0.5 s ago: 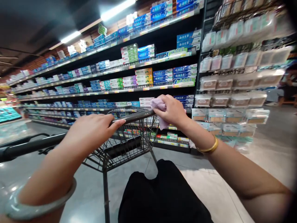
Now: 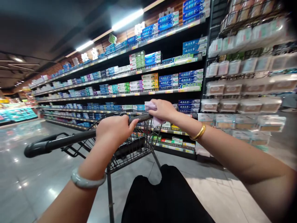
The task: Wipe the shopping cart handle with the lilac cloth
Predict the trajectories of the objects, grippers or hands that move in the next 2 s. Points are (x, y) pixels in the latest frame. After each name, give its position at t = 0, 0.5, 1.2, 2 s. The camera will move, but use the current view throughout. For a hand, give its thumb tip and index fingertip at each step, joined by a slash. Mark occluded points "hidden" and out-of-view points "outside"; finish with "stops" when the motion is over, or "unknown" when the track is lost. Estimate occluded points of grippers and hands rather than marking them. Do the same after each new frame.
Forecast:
lilac cloth: (154, 111) (151, 114) (159, 113) (139, 115)
left hand: (137, 119)/(124, 127) (133, 116)/(125, 124) (121, 120)/(111, 128) (120, 122)/(117, 127)
right hand: (151, 110)/(153, 107) (145, 110)/(149, 110) (149, 118)/(153, 116) (129, 113)/(135, 112)

